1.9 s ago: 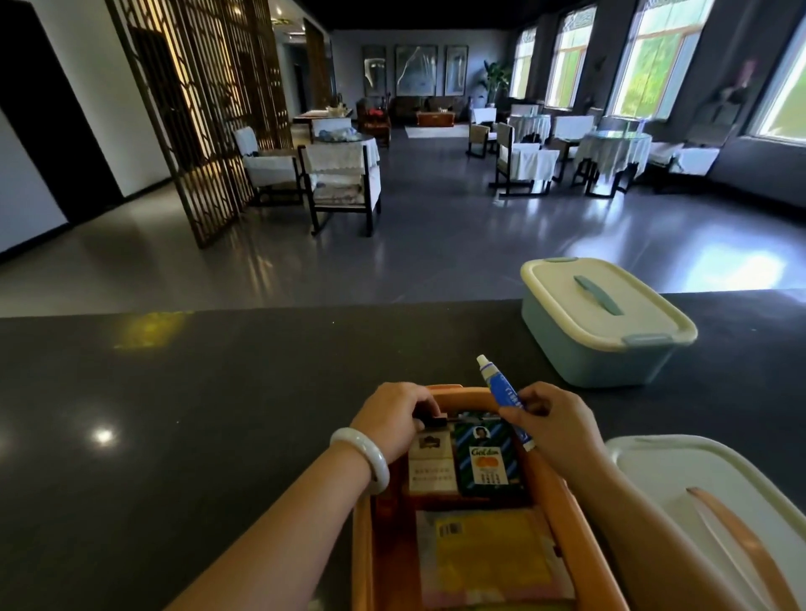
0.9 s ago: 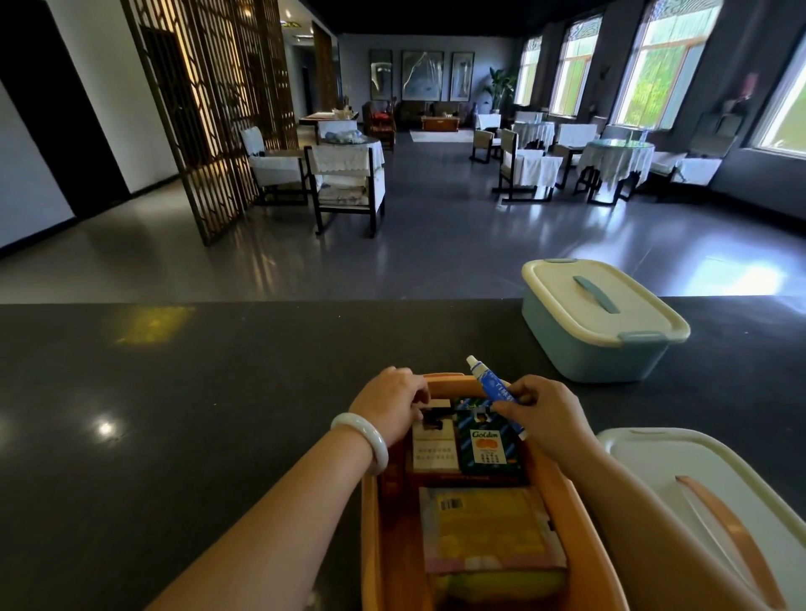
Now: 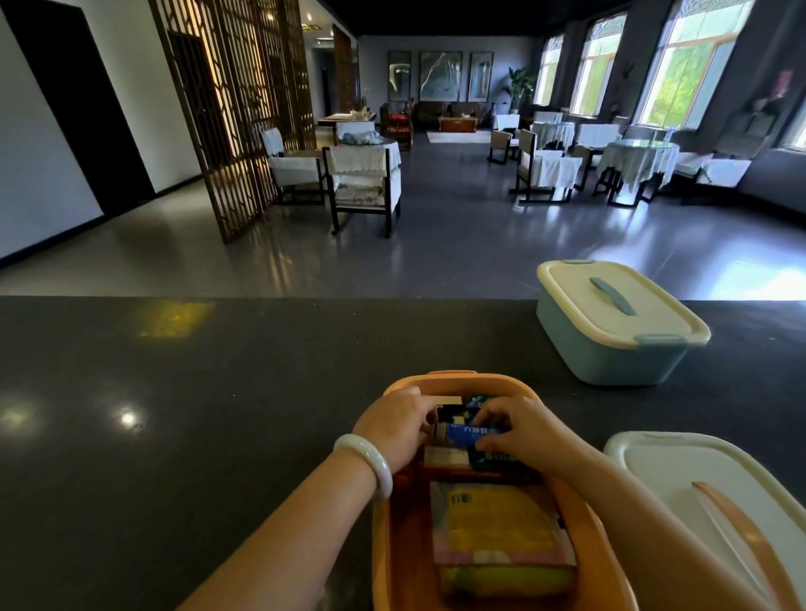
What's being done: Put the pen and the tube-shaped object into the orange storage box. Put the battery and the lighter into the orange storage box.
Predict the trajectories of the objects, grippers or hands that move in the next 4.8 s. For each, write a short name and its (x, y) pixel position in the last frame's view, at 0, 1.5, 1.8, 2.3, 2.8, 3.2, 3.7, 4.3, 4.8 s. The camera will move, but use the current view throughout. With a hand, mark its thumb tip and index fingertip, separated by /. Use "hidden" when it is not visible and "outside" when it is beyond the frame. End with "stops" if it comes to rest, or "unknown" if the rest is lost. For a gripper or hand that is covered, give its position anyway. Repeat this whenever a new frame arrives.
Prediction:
left hand: (432, 422)/(444, 411) (407, 403)/(405, 390) (261, 439)/(251, 412) outside outside outside outside outside outside
right hand: (473, 442)/(468, 423) (454, 398)/(442, 378) (312, 418)/(291, 390) (45, 485)/(23, 469) outside outside outside outside outside

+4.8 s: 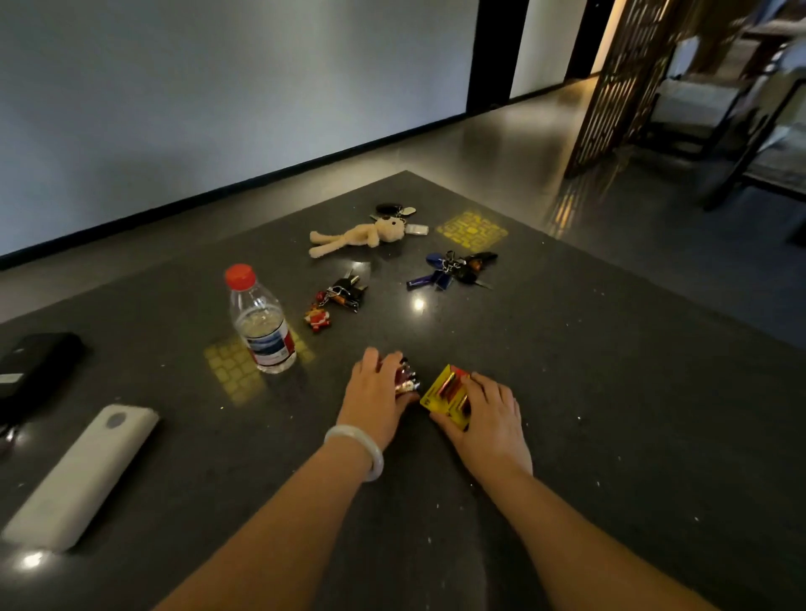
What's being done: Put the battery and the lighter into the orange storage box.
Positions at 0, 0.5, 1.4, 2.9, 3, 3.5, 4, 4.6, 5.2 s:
yellow battery card pack: (448, 394) (512, 511) hidden hidden hidden hidden hidden hidden hidden
red and black battery pack: (404, 378) (424, 508) hidden hidden hidden hidden hidden hidden hidden
left hand: (415, 394)/(401, 349) (433, 533)/(419, 458) unknown
right hand: (434, 409)/(466, 369) (495, 545)/(526, 480) unknown

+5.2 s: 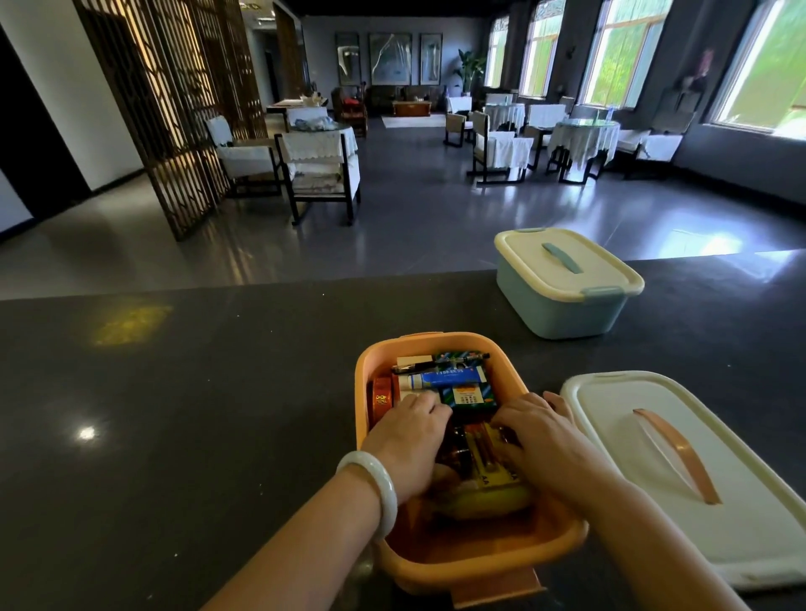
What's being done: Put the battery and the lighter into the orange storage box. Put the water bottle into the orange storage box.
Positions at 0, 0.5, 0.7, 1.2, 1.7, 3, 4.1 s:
water bottle with red cap: hidden hidden outside outside outside outside (335, 355)
left hand: (450, 458)/(458, 402) (233, 413)/(233, 366) (62, 487)/(52, 441) outside outside outside (306, 312)/(309, 308)
right hand: (491, 436)/(477, 419) (309, 389)/(286, 366) (184, 413)/(155, 400) outside outside outside (335, 395)/(335, 321)

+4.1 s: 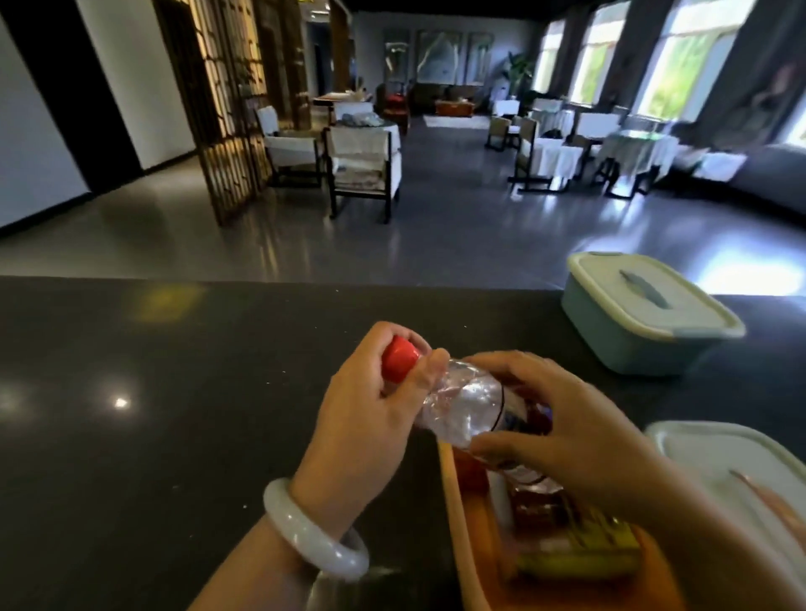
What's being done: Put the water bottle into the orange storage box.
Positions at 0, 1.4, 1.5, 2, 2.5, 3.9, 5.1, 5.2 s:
water bottle with red cap: (476, 411) (575, 590) (576, 592) (572, 594) (568, 593) (573, 594) hidden hidden
left hand: (447, 359)/(435, 347) (533, 580)/(553, 534) (536, 583)/(555, 534) (535, 579)/(553, 537) (536, 583)/(555, 538) (547, 567)/(555, 528) outside outside
right hand: (461, 450)/(458, 362) (591, 601)/(555, 533) (592, 592)/(557, 531) (583, 586)/(558, 537) (588, 583)/(563, 536) (603, 561)/(594, 527) outside outside

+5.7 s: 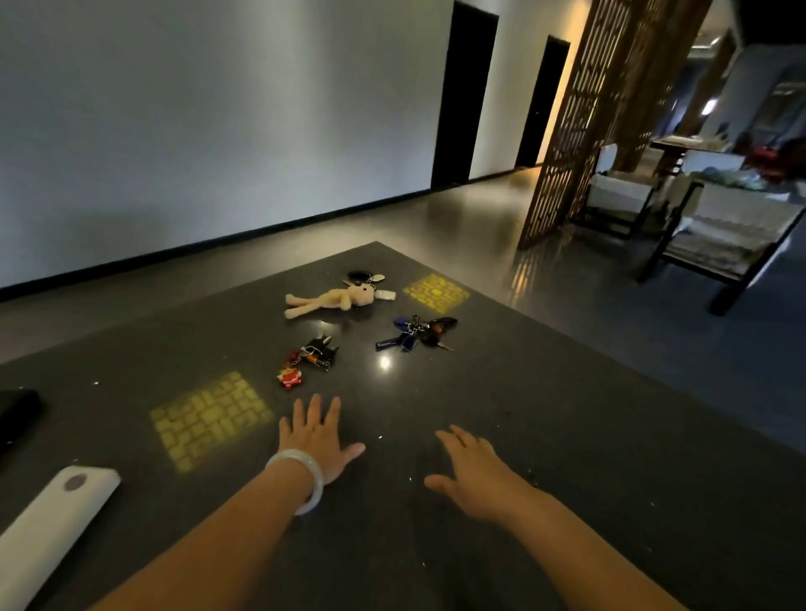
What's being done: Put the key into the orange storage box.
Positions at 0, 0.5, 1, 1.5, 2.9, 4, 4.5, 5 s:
key bunch with blue fob: (418, 333) (404, 331) (413, 389) (409, 421) outside hidden hidden hidden
key bunch with red charm: (309, 360) (309, 360) (309, 360) (318, 350) outside hidden hidden hidden
left hand: (362, 442)/(336, 393) (347, 411)/(327, 376) (348, 414)/(330, 379) (341, 373)/(330, 343) outside unknown
right hand: (426, 475)/(438, 422) (390, 348)/(407, 315) (390, 411)/(401, 382) (395, 430)/(405, 410) outside unknown

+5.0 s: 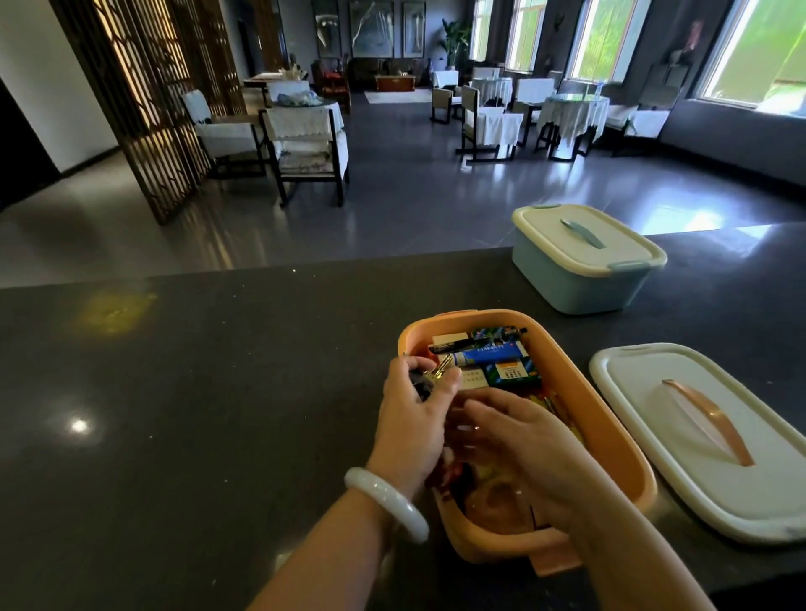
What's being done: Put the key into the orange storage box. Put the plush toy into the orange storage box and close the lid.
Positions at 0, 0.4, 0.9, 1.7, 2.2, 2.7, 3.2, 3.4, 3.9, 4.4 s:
key bunch with red charm: (435, 382) (466, 392) (455, 407) (446, 429) (448, 432) (444, 436) hidden hidden hidden hidden
left hand: (458, 368)/(442, 358) (448, 374)/(465, 354) (432, 405)/(456, 379) (421, 395)/(402, 375) (422, 394)/(402, 374) (419, 396)/(413, 379) (235, 398)/(221, 365) (105, 417)/(90, 380) outside outside
right hand: (465, 408)/(448, 395) (467, 411)/(462, 384) (442, 418)/(463, 394) (459, 434)/(449, 405) (449, 425)/(449, 404) (442, 400)/(444, 379) (262, 376)/(259, 354) (151, 391)/(148, 366) outside outside

